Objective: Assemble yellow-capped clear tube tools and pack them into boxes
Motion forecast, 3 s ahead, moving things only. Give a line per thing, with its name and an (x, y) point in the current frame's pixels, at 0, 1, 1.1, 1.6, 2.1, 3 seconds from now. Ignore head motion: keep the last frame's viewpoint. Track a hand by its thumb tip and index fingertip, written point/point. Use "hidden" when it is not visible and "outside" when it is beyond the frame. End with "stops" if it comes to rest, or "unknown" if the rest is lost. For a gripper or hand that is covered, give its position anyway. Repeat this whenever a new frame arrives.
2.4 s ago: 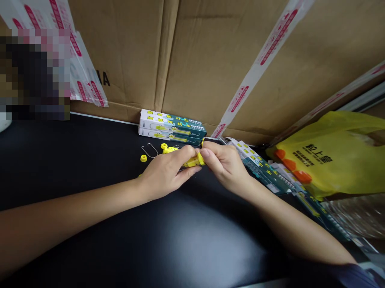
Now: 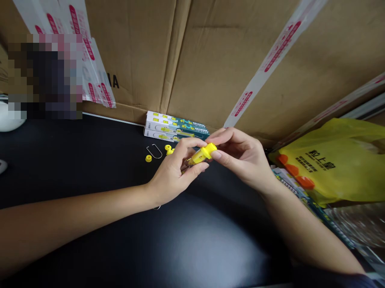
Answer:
yellow-capped clear tube tool: (199, 157) (192, 166) (193, 166) (193, 174) (198, 159) (190, 167)
left hand: (207, 166)/(206, 148) (198, 169)/(200, 162) (198, 169)/(202, 160) (199, 178)/(206, 168) (189, 166)/(188, 157) (187, 168)/(191, 159)
right hand: (215, 154)/(212, 147) (202, 152)/(209, 168) (206, 156)/(206, 168) (208, 184)/(212, 176) (225, 152)/(224, 154) (209, 160)/(207, 164)

